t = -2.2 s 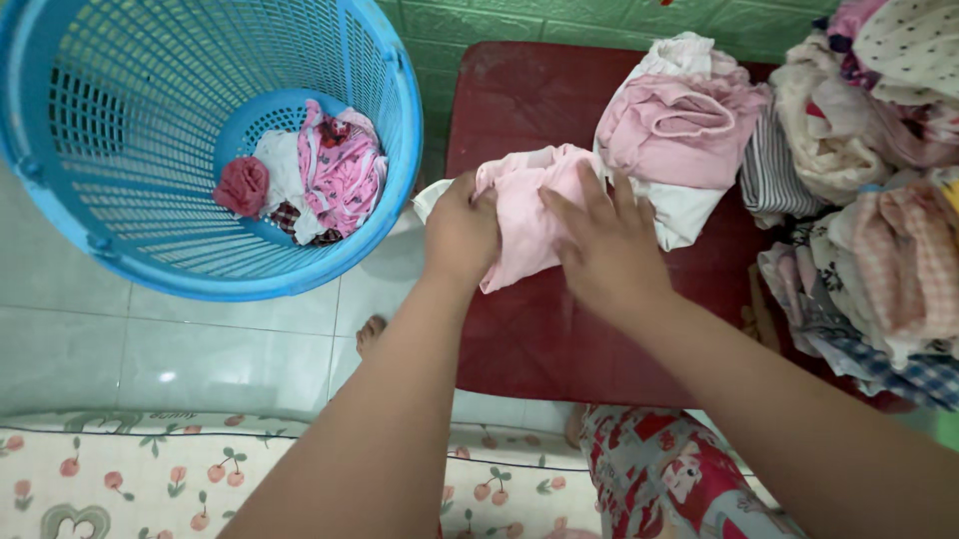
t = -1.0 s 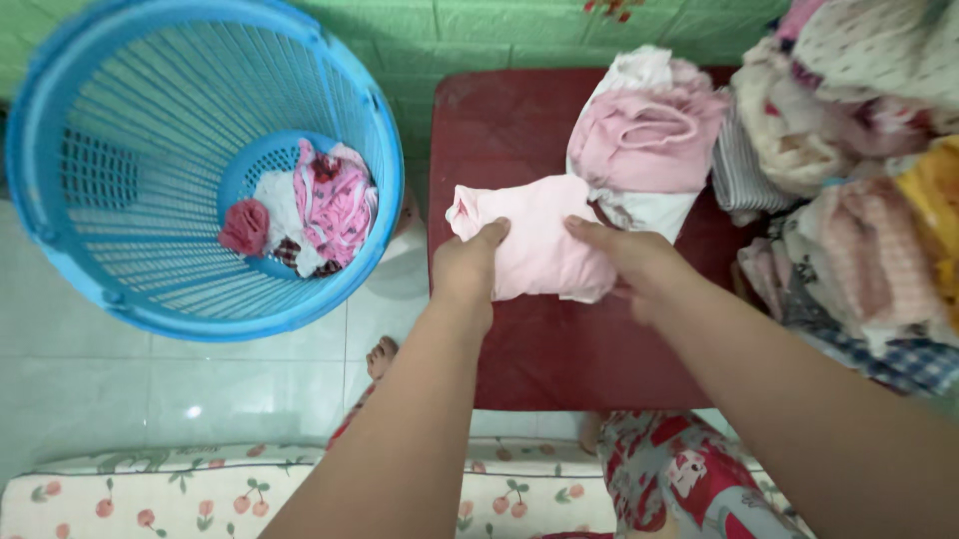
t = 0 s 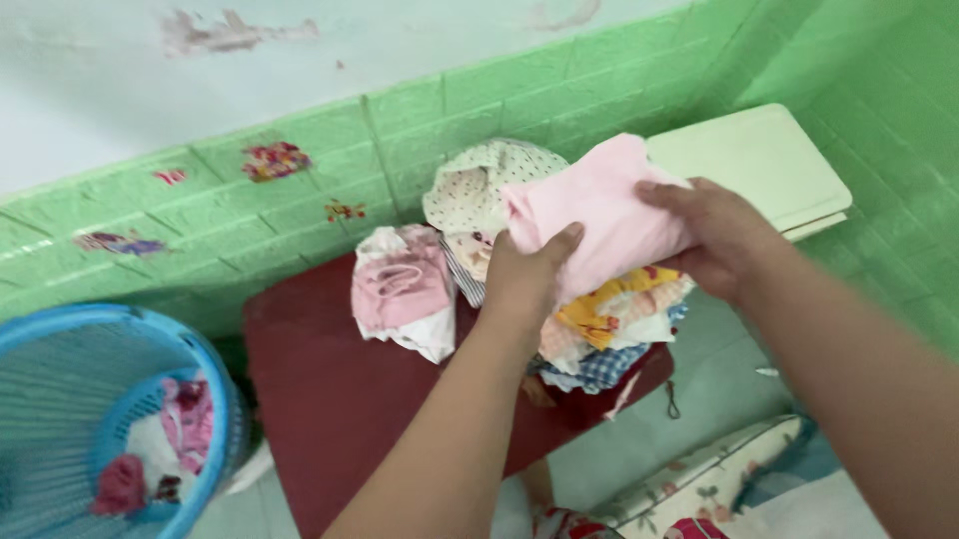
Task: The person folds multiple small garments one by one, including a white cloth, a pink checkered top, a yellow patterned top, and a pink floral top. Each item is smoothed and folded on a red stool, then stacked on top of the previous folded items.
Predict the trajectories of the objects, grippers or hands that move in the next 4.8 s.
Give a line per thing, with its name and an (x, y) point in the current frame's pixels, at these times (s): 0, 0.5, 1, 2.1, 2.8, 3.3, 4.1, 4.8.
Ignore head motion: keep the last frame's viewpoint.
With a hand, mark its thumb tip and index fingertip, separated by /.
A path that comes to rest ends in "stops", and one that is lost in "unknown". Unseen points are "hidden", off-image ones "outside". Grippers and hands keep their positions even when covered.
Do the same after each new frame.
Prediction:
pale pink folded garment: (596, 217) (630, 256) (607, 269) (598, 290) stops
left hand: (577, 228)/(538, 221) (606, 288)/(535, 251) (621, 297)/(578, 244) (630, 299)/(581, 246) (595, 283)/(560, 224) (492, 303)/(457, 243) (174, 464)/(136, 411) (140, 475)/(131, 454)
right hand: (645, 184)/(642, 187) (666, 248)/(701, 189) (616, 259)/(610, 222) (612, 264)/(612, 216) (587, 252)/(577, 227) (486, 272)/(474, 247) (164, 432)/(154, 405) (129, 470)/(130, 458)

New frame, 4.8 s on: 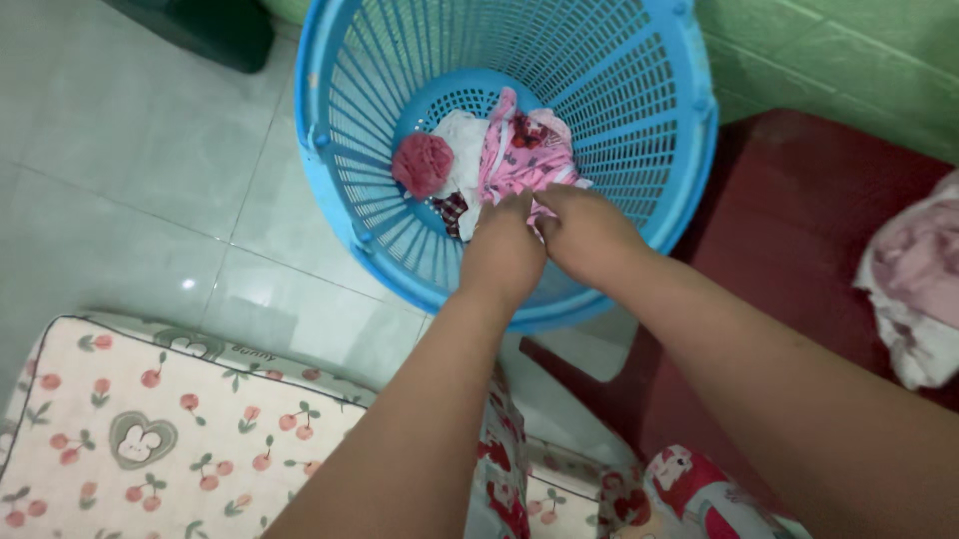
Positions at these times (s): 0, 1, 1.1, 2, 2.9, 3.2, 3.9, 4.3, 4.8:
bright pink patterned shorts: (524, 162) (532, 160) (524, 158) (682, 184) outside outside outside outside outside
left hand: (530, 229)/(526, 192) (532, 212)/(510, 184) (529, 211)/(509, 179) (668, 148)/(683, 110) unknown
right hand: (542, 221)/(537, 202) (539, 238)/(536, 226) (535, 241)/(541, 236) (844, 179)/(767, 192) outside outside outside outside unknown

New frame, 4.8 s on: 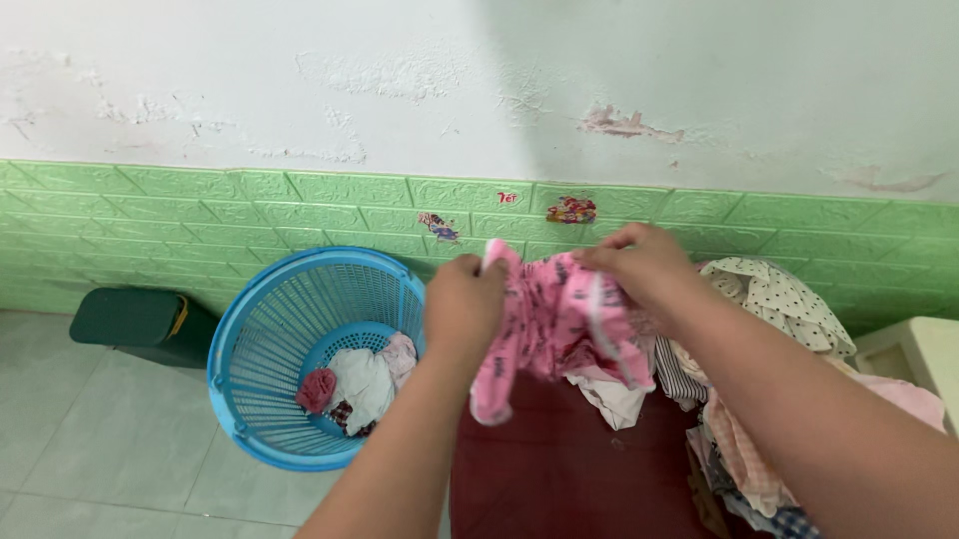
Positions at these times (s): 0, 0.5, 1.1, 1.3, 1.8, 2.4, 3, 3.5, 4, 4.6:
bright pink patterned shorts: (551, 317) (547, 331) (533, 365) (531, 332) (521, 416) (518, 425) (522, 424) (533, 423) (641, 386) (940, 414)
left hand: (501, 261)/(488, 280) (546, 280)/(538, 283) (504, 320)/(515, 292) (500, 304)/(515, 282) (504, 476)/(516, 460) (486, 428)/(472, 413) (500, 436)/(490, 448) (493, 408)/(498, 413) (608, 380)/(611, 368) (876, 421)/(846, 382)
right hand: (585, 257)/(595, 260) (583, 258)/(569, 244) (564, 316)/(561, 303) (569, 293)/(557, 271) (570, 476)/(563, 448) (558, 432)/(560, 397) (554, 427)/(555, 434) (575, 401)/(566, 400) (680, 378)/(670, 372) outside

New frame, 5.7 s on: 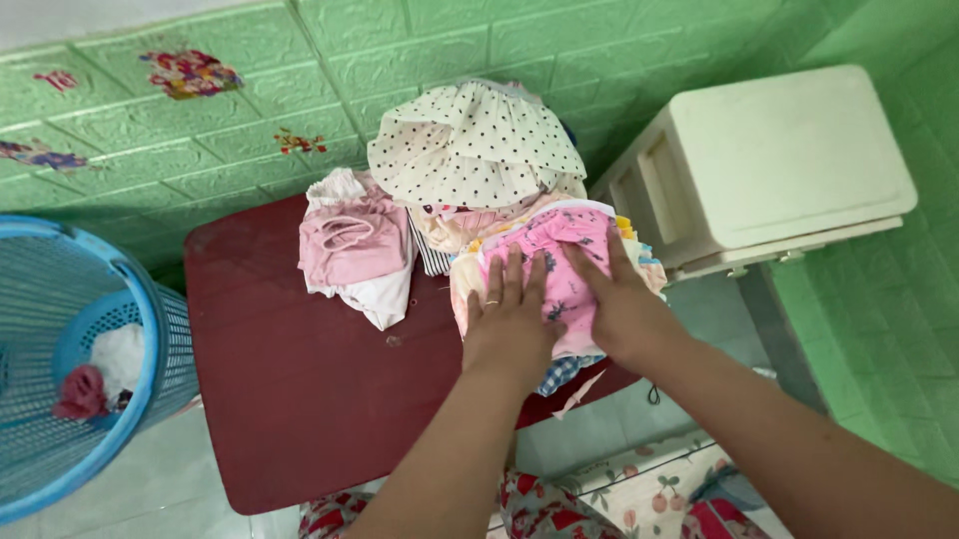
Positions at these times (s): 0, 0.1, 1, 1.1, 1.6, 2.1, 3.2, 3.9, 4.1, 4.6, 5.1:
bright pink patterned shorts: (557, 266) (552, 266) (563, 233) (563, 233) (563, 233) (563, 233) (563, 233) hidden hidden hidden hidden
left hand: (561, 329)/(538, 253) (559, 326)/(537, 253) (578, 306)/(551, 234) (578, 305)/(551, 231) (513, 289)/(484, 220) (358, 311)/(315, 244) outside outside outside outside outside
right hand: (604, 307)/(564, 242) (605, 314)/(561, 247) (603, 286)/(568, 235) (592, 297)/(563, 232) (533, 283)/(503, 232) (366, 307)/(334, 262) outside outside outside outside outside

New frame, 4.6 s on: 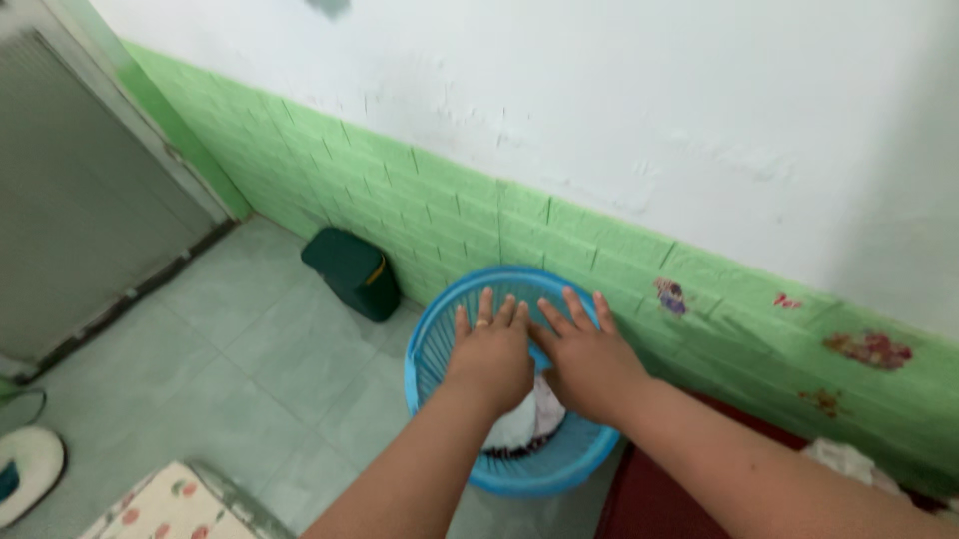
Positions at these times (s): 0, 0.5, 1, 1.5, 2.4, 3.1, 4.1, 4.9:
white shorts: (514, 424) (514, 424) (514, 424) (514, 424) (488, 405) (578, 419) outside outside
left hand: (524, 359)/(520, 304) (505, 396)/(502, 353) (511, 442)/(499, 405) (520, 428)/(516, 432) (507, 399)/(512, 411) (571, 400)/(573, 396) outside outside
right hand: (552, 377)/(524, 313) (530, 414)/(504, 362) (514, 449)/(509, 409) (519, 449)/(525, 427) (498, 437)/(498, 422) (615, 416)/(616, 387) outside outside

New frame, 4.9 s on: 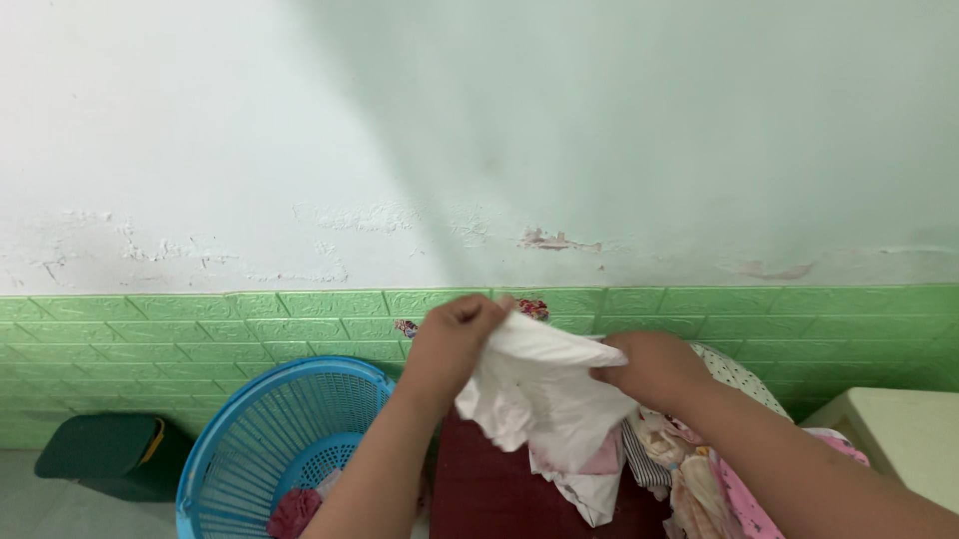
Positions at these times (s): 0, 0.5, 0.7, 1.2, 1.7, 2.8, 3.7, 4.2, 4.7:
white shorts: (539, 386) (532, 383) (530, 387) (521, 375) (523, 402) (524, 535) (484, 510) (480, 527) outside
left hand: (511, 305)/(504, 334) (448, 349)/(431, 343) (451, 339)/(435, 339) (450, 333)/(443, 328) (444, 369)/(443, 358) outside outside outside outside
right hand: (597, 376)/(602, 356) (584, 337)/(613, 320) (572, 339)/(582, 327) (572, 324)/(578, 326) (586, 359)/(604, 343) outside outside outside outside

